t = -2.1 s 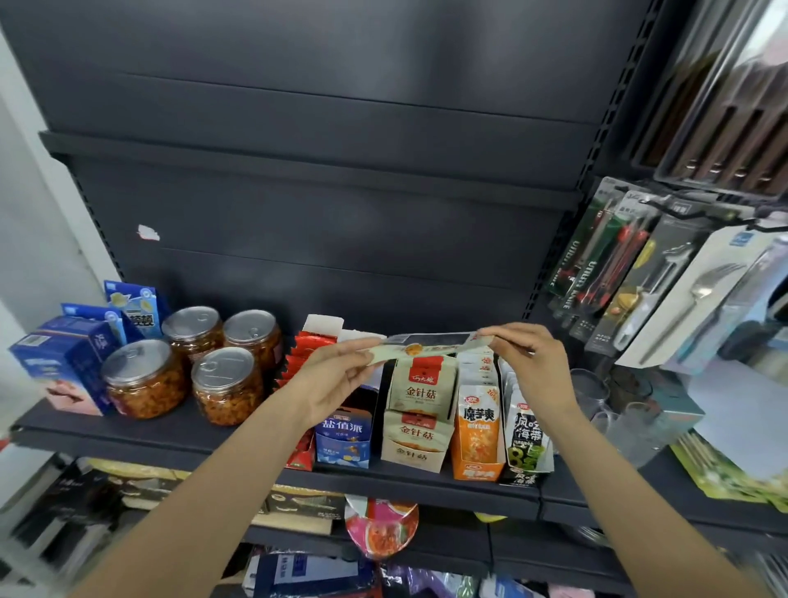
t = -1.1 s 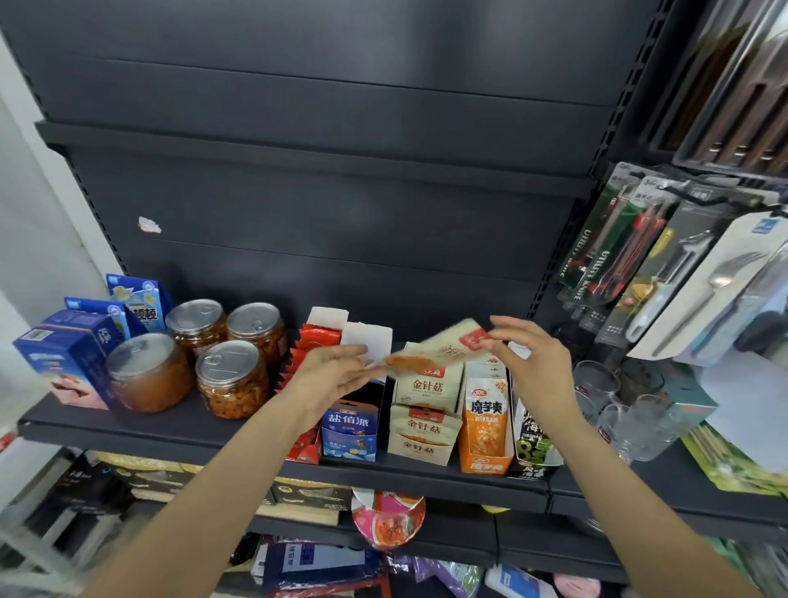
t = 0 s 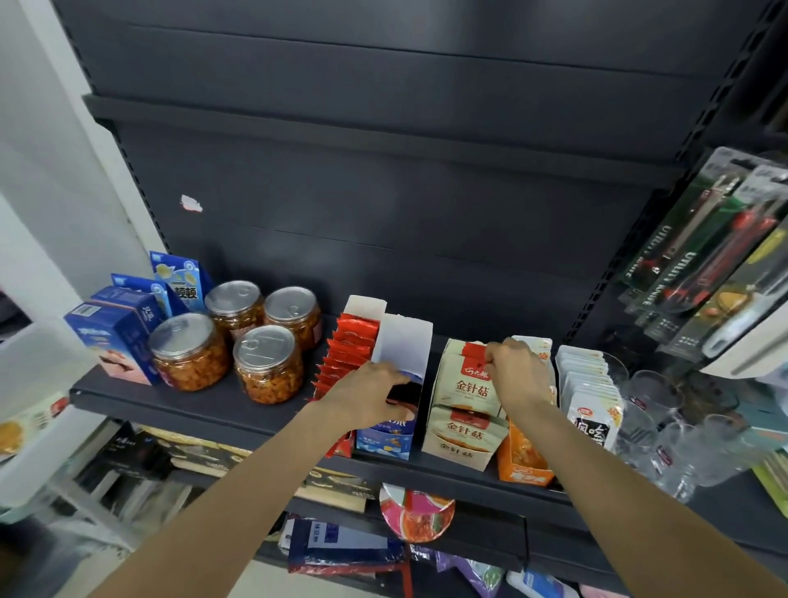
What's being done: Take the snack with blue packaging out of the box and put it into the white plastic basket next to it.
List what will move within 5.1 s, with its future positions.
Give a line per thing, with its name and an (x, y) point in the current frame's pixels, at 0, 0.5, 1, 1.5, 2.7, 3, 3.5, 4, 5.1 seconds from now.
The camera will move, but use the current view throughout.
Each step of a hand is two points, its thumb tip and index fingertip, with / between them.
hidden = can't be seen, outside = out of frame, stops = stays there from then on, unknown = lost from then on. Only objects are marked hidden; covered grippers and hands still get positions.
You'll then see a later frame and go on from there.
pale green enoki snack packet: hidden (466, 432) (490, 383) (496, 342) (492, 364) (498, 387) (474, 388) (479, 394) (479, 394)
pale green enoki snack packet: hidden hidden hidden hidden hidden hidden hidden (467, 432) (490, 342)
left hand: (412, 409)/(414, 374) (415, 402)/(411, 367) (431, 371)/(434, 347) (429, 350)/(435, 316) (415, 344)/(423, 349) (429, 403)/(415, 356) (417, 405)/(417, 369) (424, 399)/(413, 376) (425, 342)/(439, 335)
right hand: (497, 360)/(490, 356) (469, 415)/(461, 404) (512, 355)/(516, 359) (570, 351)/(548, 331) (545, 361)/(535, 356) (522, 370)/(514, 364) (495, 367)/(486, 365) (463, 422)/(460, 401) (562, 341)/(549, 324)

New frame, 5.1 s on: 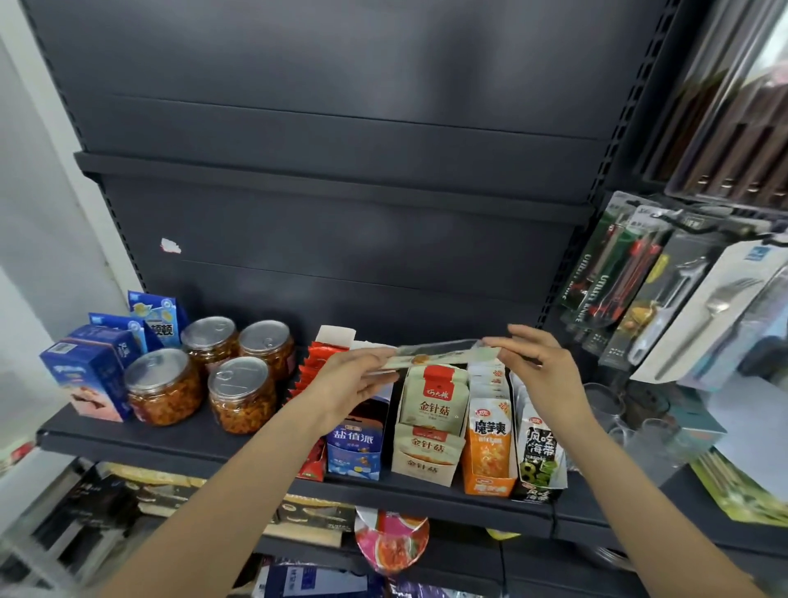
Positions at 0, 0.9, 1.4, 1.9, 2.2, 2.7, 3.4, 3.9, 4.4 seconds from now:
pale green enoki snack packet: (437, 355) (435, 363) (452, 384) (433, 403) (431, 400) (432, 391) hidden hidden hidden
pale green enoki snack packet: hidden hidden hidden hidden hidden (433, 424) (441, 341) (438, 359) (432, 378)
left hand: (384, 360)/(397, 353) (381, 381)/(387, 329) (389, 393)/(387, 386) (385, 412)/(380, 387) (384, 411)/(380, 390) (384, 403)/(381, 389) (377, 351)/(387, 322) (376, 373)/(389, 321) (372, 379)/(384, 354)
right hand: (498, 351)/(485, 336) (501, 358)/(487, 333) (486, 367)/(482, 362) (453, 388)/(444, 386) (441, 391)/(436, 384) (436, 414)/(432, 413) (504, 348)/(486, 329) (486, 376)/(493, 336) (490, 380)/(485, 371)

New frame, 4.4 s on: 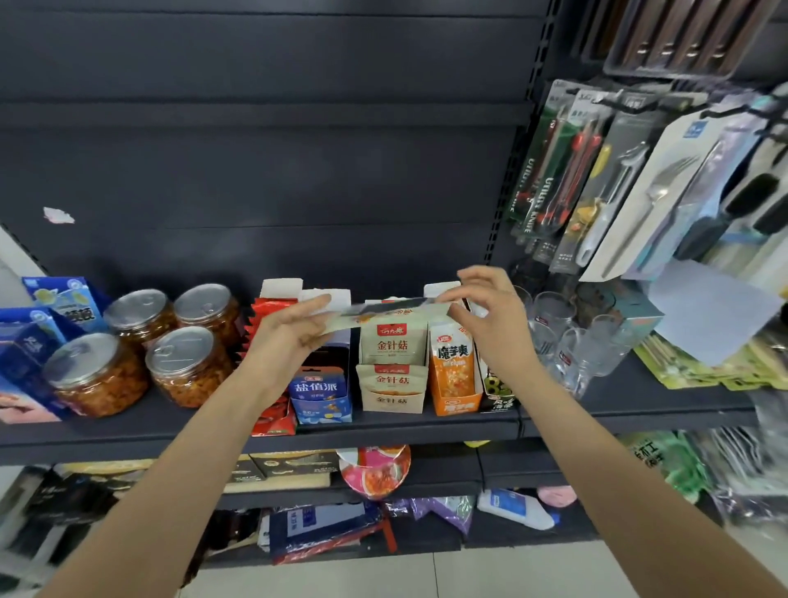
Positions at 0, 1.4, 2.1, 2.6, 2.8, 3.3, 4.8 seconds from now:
pale green enoki snack packet: (384, 313) (390, 333) hidden hidden hidden hidden hidden
pale green enoki snack packet: hidden (390, 377) (396, 302) (377, 303) (372, 302) (381, 313) (390, 330)
left hand: (321, 326)/(330, 297) (341, 365)/(335, 343) (342, 311)/(348, 318) (336, 339)/(326, 273) (330, 336)/(317, 268) (330, 326)/(338, 315) (344, 358)/(339, 339)
right hand: (443, 305)/(437, 296) (388, 361)/(386, 354) (426, 282)/(419, 271) (432, 304)/(427, 272) (427, 309)/(425, 266) (440, 297)/(430, 290) (401, 338)/(394, 330)

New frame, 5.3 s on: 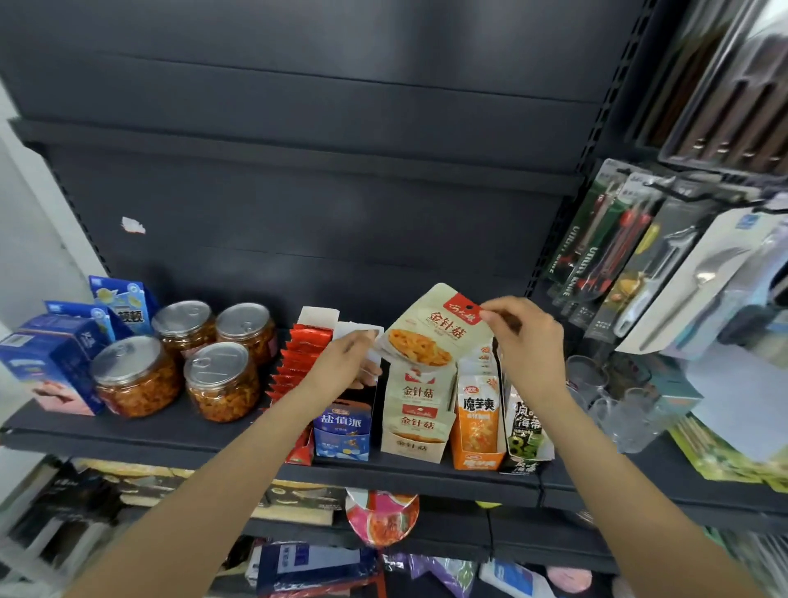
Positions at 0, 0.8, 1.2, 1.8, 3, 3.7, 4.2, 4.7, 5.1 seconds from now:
pale green enoki snack packet: (436, 329) (427, 331) (426, 341) (428, 379) (421, 406) (421, 406) (421, 406) hidden hidden
pale green enoki snack packet: (417, 424) (417, 424) (417, 424) (417, 424) (427, 329) (421, 330) (429, 348) (421, 403) (412, 413)
left hand: (371, 333)/(381, 339) (377, 355)/(386, 297) (366, 354)/(380, 331) (372, 397)/(364, 362) (378, 335)/(392, 339) (362, 345)/(367, 289) (355, 354)/(372, 353) (359, 407)/(362, 369) (338, 407)/(340, 366)
right hand: (484, 312)/(476, 311) (477, 342)/(481, 305) (481, 337)/(472, 323) (442, 361)/(430, 349) (482, 312)/(476, 300) (479, 344)/(476, 299) (478, 330)/(471, 322) (445, 370)/(434, 362) (437, 380)/(426, 357)

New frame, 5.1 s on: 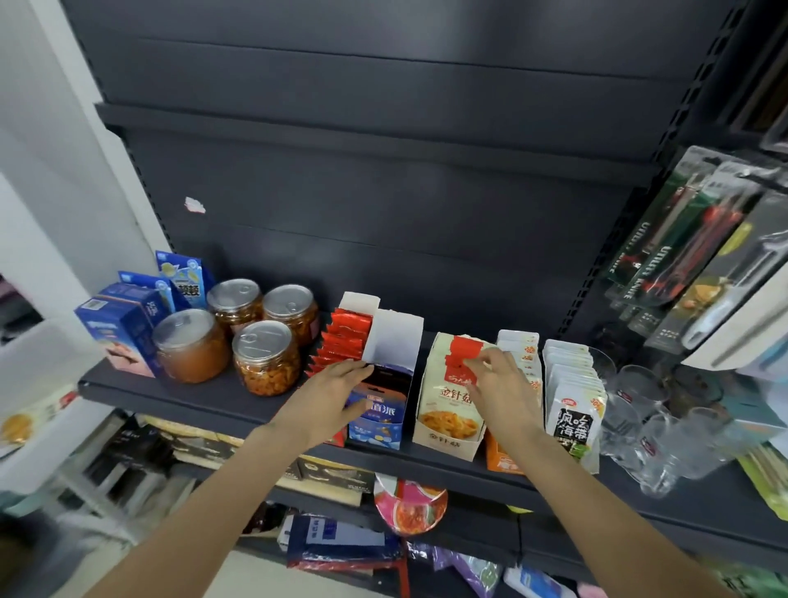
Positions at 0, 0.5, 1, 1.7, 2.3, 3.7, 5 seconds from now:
blue snack packet: hidden hidden hidden (381, 371) (389, 373) (375, 290) (408, 326)
left hand: (372, 394)/(376, 354) (344, 397)/(340, 328) (338, 384)/(341, 321) (336, 377)/(341, 326) (331, 378)/(339, 328) (322, 308)/(322, 253) (368, 365)/(379, 356)
right hand: (475, 377)/(465, 352) (393, 360)/(386, 351) (392, 365)/(386, 366) (379, 377)/(379, 375) (393, 353)/(393, 361) (427, 299)/(424, 269) (432, 297)/(431, 296)

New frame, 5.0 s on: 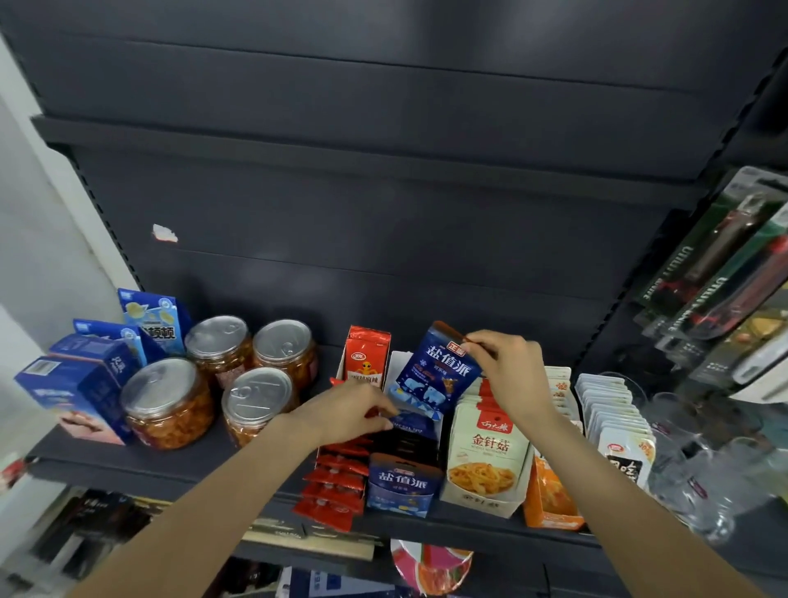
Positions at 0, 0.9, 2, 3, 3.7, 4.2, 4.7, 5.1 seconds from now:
blue snack packet: (435, 374) (424, 387) (410, 382) stops
blue snack packet: hidden hidden hidden (409, 424) (404, 421) (410, 420) (416, 392) (428, 336)
left hand: (392, 423)/(401, 408) (386, 418)/(396, 415) (380, 409)/(393, 406) (389, 412)/(393, 406) (386, 420)/(389, 415) (384, 411)/(379, 412) (390, 419)/(388, 420) (375, 348)/(385, 355)
right hand: (465, 343)/(462, 340) (447, 352)/(440, 340) (418, 349)/(416, 349) (425, 410)/(414, 403) (417, 418)/(425, 414) (417, 407)/(425, 407) (446, 353)/(439, 351) (487, 321)/(482, 322)

